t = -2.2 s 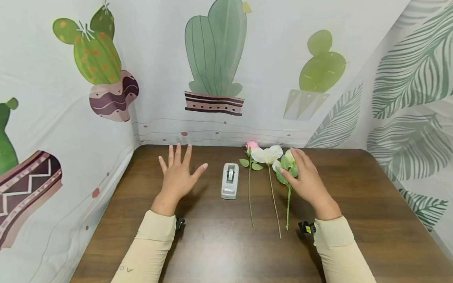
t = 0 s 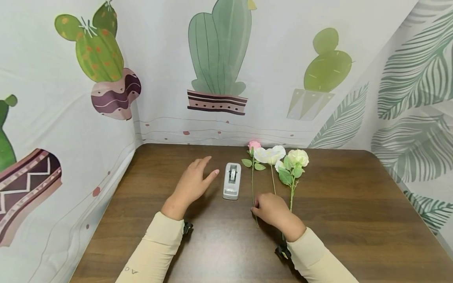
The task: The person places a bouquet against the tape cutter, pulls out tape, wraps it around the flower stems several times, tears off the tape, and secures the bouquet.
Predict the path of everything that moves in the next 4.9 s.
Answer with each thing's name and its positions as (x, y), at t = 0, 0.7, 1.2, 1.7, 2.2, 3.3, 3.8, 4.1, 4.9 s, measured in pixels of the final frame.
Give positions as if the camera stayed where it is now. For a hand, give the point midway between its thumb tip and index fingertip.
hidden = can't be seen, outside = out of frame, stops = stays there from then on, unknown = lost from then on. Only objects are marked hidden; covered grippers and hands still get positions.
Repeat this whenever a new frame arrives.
pink rose: (253, 169) (253, 170) (251, 168) (247, 163) (240, 160) (224, 161) (221, 162) (219, 161) (215, 159)
right hand: (251, 209) (255, 209) (255, 207) (253, 204) (249, 205) (242, 209) (240, 210) (238, 209) (238, 201)

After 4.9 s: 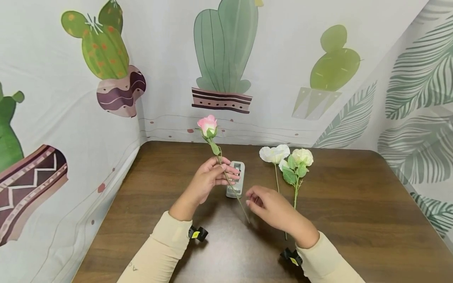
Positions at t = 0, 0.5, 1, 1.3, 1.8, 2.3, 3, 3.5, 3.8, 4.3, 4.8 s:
white iris flower: (277, 174) (277, 174) (277, 174) (277, 174) (277, 174) (276, 174) (276, 174) (275, 172) (273, 171) (272, 168) (270, 166)
right hand: (241, 200) (255, 185) (264, 179) (269, 178) (273, 183) (273, 192) (274, 196) (274, 194) (273, 193) (272, 191) (270, 189)

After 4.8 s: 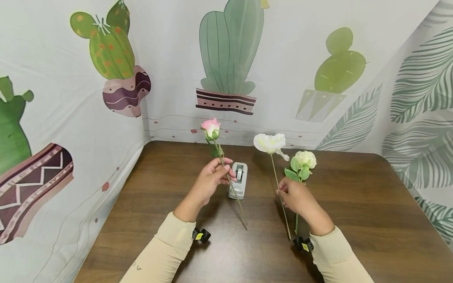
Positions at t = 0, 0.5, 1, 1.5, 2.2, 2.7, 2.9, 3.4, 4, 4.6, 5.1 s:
pink rose: (221, 160) (225, 162) (230, 166) (235, 169) (238, 172) (238, 171) (239, 170) (240, 171) (239, 174) (235, 168) (230, 163)
white iris flower: (274, 167) (272, 163) (264, 162) (255, 163) (246, 165) (244, 167) (242, 168) (240, 169) (237, 169) (231, 167) (223, 166)
left hand: (226, 164) (229, 167) (234, 172) (241, 175) (244, 179) (244, 177) (244, 178) (245, 180) (244, 180) (240, 173) (234, 169)
right hand: (273, 191) (271, 188) (263, 187) (255, 189) (247, 195) (245, 198) (244, 200) (245, 201) (244, 200) (251, 193) (267, 182)

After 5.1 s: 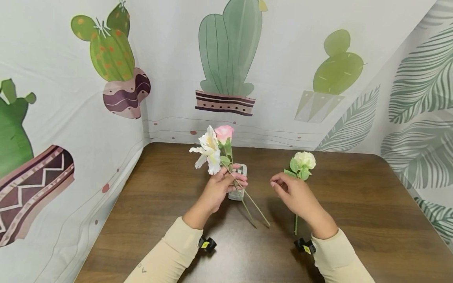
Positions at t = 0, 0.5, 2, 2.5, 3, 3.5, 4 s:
white iris flower: (222, 167) (218, 163) stops
left hand: (234, 170) (230, 166) (224, 164) stops
right hand: (266, 183) (273, 181) (293, 197) (293, 199) (294, 197) (294, 195) (292, 194)

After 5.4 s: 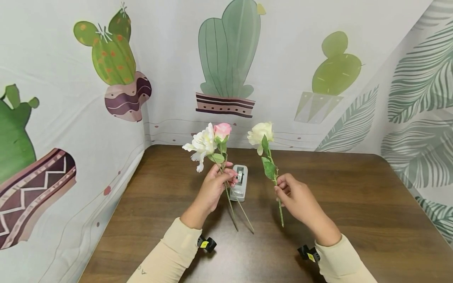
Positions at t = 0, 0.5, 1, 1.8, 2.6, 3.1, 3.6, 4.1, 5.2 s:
white iris flower: (217, 164) (218, 164) (219, 164) (219, 163) (216, 163) (212, 164) (210, 164) stops
cream rose with green leaves: (270, 161) (262, 155) (251, 152) (235, 155) (226, 159) (219, 160) (215, 159) (214, 159) (212, 160)
right hand: (270, 187) (261, 183) (250, 179) (239, 181) (231, 186) (231, 189) (227, 193) (228, 195) (234, 186)

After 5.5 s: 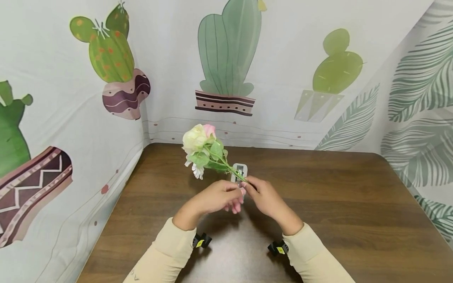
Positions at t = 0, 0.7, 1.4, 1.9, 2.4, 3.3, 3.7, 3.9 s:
pink rose: (222, 160) (201, 177) hidden hidden hidden hidden hidden hidden
white iris flower: (207, 165) (190, 197) (186, 206) stops
cream rose with green leaves: (211, 160) (194, 184) (192, 192) stops
left hand: (238, 193) (232, 192) (231, 198) (229, 197) stops
right hand: (236, 185) (233, 199) (233, 202) (232, 198) (237, 198) (235, 188) stops

